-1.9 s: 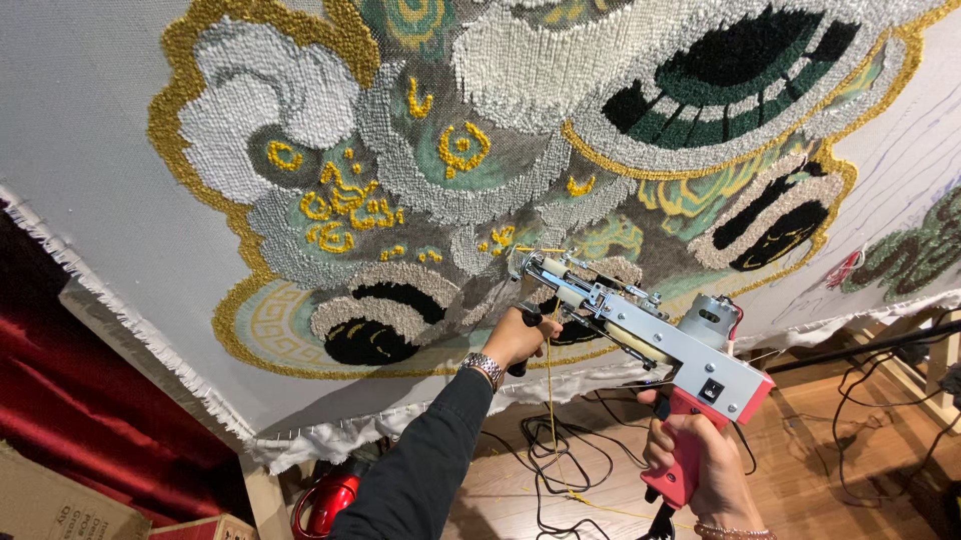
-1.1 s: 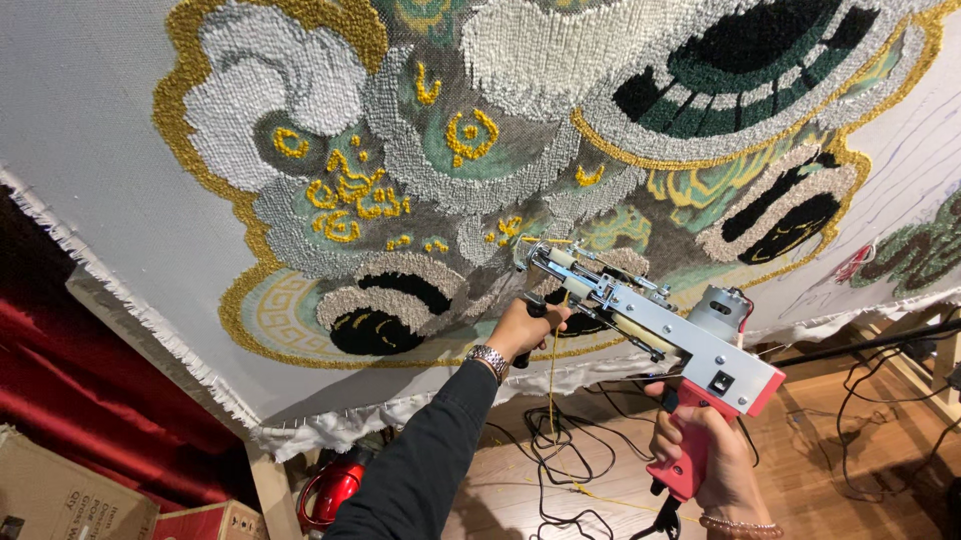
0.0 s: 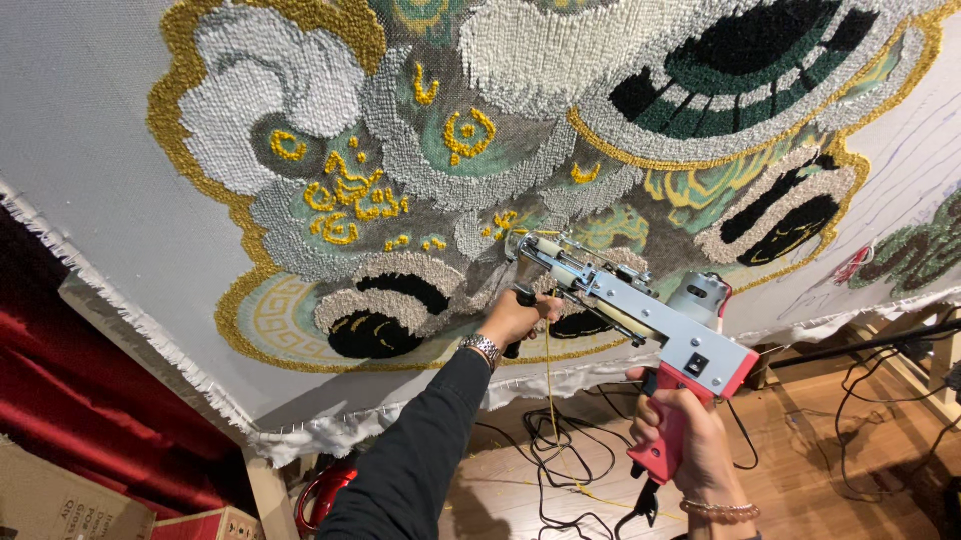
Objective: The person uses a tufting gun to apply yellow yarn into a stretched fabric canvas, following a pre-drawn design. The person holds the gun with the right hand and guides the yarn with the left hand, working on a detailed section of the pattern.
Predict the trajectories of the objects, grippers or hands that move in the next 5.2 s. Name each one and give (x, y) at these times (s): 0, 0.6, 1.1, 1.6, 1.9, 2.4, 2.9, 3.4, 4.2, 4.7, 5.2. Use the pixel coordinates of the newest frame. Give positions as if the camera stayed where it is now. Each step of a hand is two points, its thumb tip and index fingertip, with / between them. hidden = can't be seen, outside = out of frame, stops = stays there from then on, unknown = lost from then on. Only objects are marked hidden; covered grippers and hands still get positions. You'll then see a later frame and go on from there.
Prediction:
pink and silver tufting gun: (655, 318) (616, 319) (619, 323) (631, 318) (663, 316) (694, 330) (696, 329) (689, 329) (674, 319) (663, 315) (720, 364)
yellow yarn strand: (548, 378) (540, 384) (556, 381) (573, 378) (582, 376) (607, 381) (594, 383) (573, 383) (568, 375) (568, 369) (594, 404)
left hand: (561, 302)/(555, 312) (540, 285)/(534, 289) (541, 282)/(536, 292) (546, 279)/(539, 289) (569, 288)/(563, 273) (588, 312)/(583, 301) (597, 318)/(595, 322) (575, 332)/(566, 338) (573, 316)/(560, 325) (563, 300)/(571, 304) (608, 329)/(607, 331)
right hand: (661, 391)/(634, 375) (597, 376)/(586, 366) (604, 384)/(596, 378) (618, 382)/(609, 377) (664, 392)/(639, 373) (713, 412)/(678, 391) (719, 412)/(679, 393) (707, 413)/(671, 395) (687, 391)/(651, 379) (671, 389)/(641, 373) (852, 374)/(819, 347)

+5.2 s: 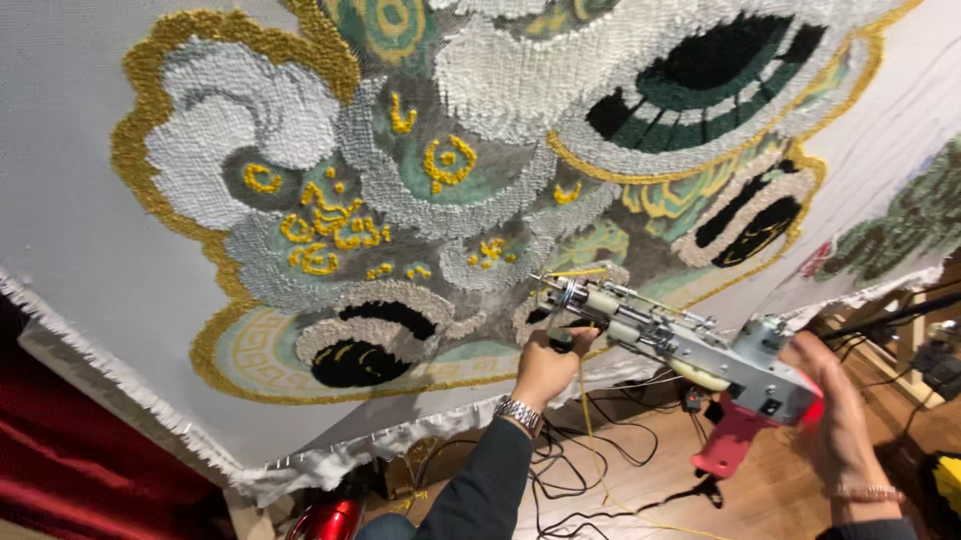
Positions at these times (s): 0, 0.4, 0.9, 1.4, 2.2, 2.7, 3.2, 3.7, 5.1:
pink and silver tufting gun: (703, 357) (686, 353) (669, 354) (673, 367) (690, 368) (686, 313) (671, 315) (655, 309) (619, 314)
yellow yarn strand: (584, 405) (585, 409) (577, 409) (580, 409) (579, 408) (575, 390) (566, 387) (557, 381) hidden
left hand: (593, 330)/(592, 331) (594, 335)/(585, 337) (582, 336)/(559, 337) (586, 344)/(566, 340) (578, 342)/(569, 346) (568, 309)/(574, 316) (559, 322)/(558, 325) (544, 311)/(545, 313) (517, 287)/(506, 300)
right hand: (826, 358)/(794, 334) (605, 284)/(593, 265) (586, 275)/(582, 272) (598, 264)/(587, 270) (713, 251)/(695, 241) (734, 357)/(685, 365) (694, 366)/(669, 378) (677, 357)/(650, 372) (610, 358)/(599, 373)

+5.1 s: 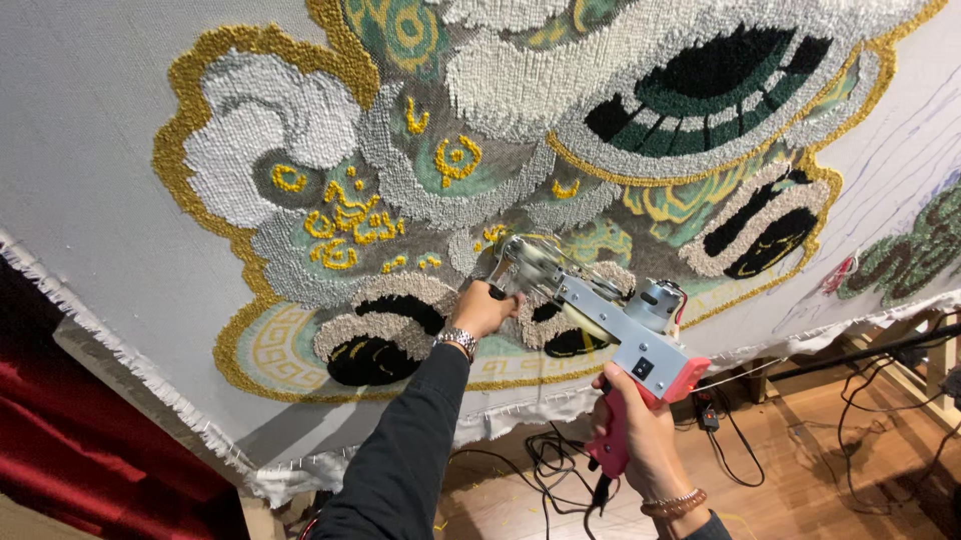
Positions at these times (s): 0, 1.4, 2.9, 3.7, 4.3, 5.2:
pink and silver tufting gun: (620, 327) (695, 329) (668, 328) (659, 320) (627, 321) (636, 316)
yellow yarn strand: hidden (594, 385) (583, 389) (576, 382) (586, 351) (600, 367)
left hand: (521, 299)/(510, 312) (590, 315)/(590, 324) (573, 319)/(571, 328) (563, 311)/(563, 320) (542, 299)/(540, 301) (546, 293)/(547, 294)
right hand: (609, 369)/(598, 384) (721, 392)/(709, 392) (689, 386)/(652, 387) (675, 376)/(641, 378) (627, 371)/(613, 378) (639, 370)/(619, 373)

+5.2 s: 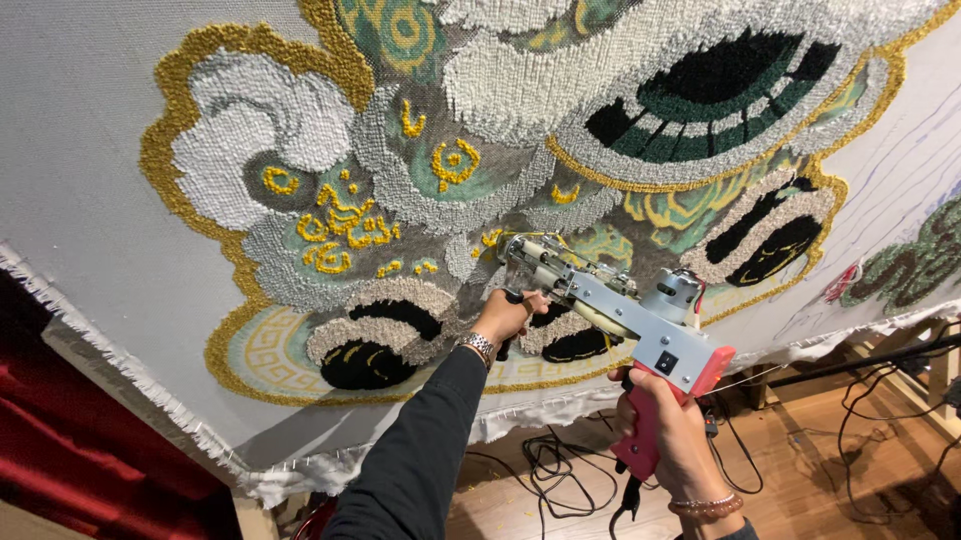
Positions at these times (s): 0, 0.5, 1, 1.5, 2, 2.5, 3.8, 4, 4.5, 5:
pink and silver tufting gun: (634, 321) (675, 314) (698, 322) (681, 320) (658, 314) (630, 319) (636, 317) (635, 316) (626, 318) (673, 316)
yellow yarn strand: (597, 371) (604, 380) (600, 387) (586, 387) (589, 381) (587, 348) (731, 434) (731, 435) (559, 227) (571, 228)
left hand: (544, 295)/(545, 297) (578, 309)/(569, 308) (591, 319)/(589, 320) (579, 318)/(578, 326) (565, 306)/(563, 310) (541, 300)/(533, 306) (545, 289)/(543, 291) (544, 287)/(543, 292) (557, 285)/(561, 288) (585, 299)/(579, 291)
right hand: (635, 375)/(615, 378) (705, 376)/(663, 379) (734, 386)/(684, 387) (708, 380)/(666, 383) (669, 371)/(638, 371) (637, 375)/(607, 383) (634, 373)/(615, 376) (633, 372)/(622, 380) (633, 377)/(641, 344) (695, 380)/(687, 379)

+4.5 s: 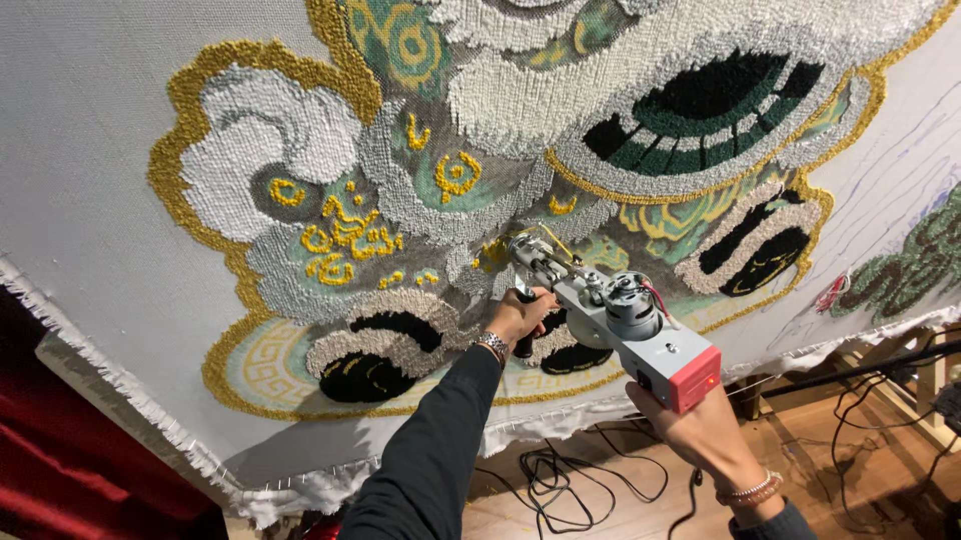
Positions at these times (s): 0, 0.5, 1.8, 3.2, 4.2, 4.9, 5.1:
pink and silver tufting gun: (623, 330) (669, 327) (769, 291) (624, 311) (607, 311) (647, 292) (661, 299)
yellow yarn strand: (556, 240) (567, 241) (685, 416) (946, 47) (588, 442) (572, 507) (571, 494)
left hand: (555, 297)/(558, 301) (582, 312)/(576, 303) (653, 323)/(662, 329) (508, 350)/(506, 347) (492, 358)/(507, 355) (537, 337)/(534, 339) (549, 349)/(545, 360)
right hand: (632, 388)/(638, 356) (692, 391)/(684, 390) (861, 342)/(809, 346) (606, 59)/(621, 66) (737, 247)/(704, 231) (712, 299)/(687, 323) (719, 314)/(704, 329)

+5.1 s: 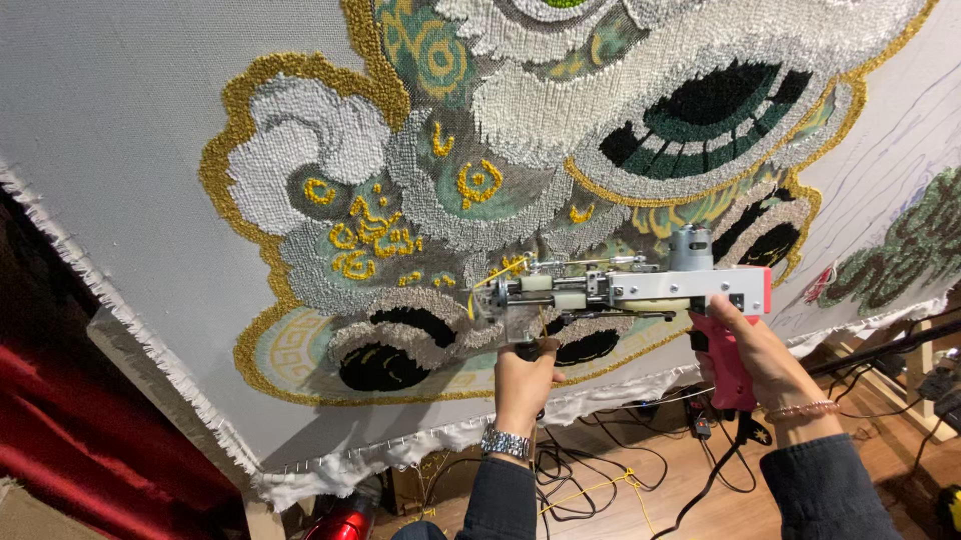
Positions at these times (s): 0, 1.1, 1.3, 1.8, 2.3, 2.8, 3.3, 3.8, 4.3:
pink and silver tufting gun: (661, 288) (703, 326) (696, 329) (690, 326) (664, 320) (632, 330) (632, 328) (632, 323) (637, 317)
yellow yarn strand: (578, 472) (556, 413) (555, 412) (561, 403) (554, 395) (550, 393) (555, 407) (556, 430) (554, 387)
left hand: (555, 336)/(551, 348) (590, 339)/(580, 349) (586, 339)/(576, 355) (577, 332)/(564, 351) (560, 314)/(539, 336) (533, 304)/(514, 322) (532, 297)/(515, 318) (539, 296)/(516, 313) (528, 294)/(510, 297)
right hand: (715, 301)/(701, 317) (733, 373)/(721, 381) (727, 374)/(718, 380) (718, 366)/(711, 377) (679, 360)/(676, 374) (620, 375)/(615, 379) (621, 374)/(613, 380) (621, 374)/(615, 378) (629, 365)/(616, 374)

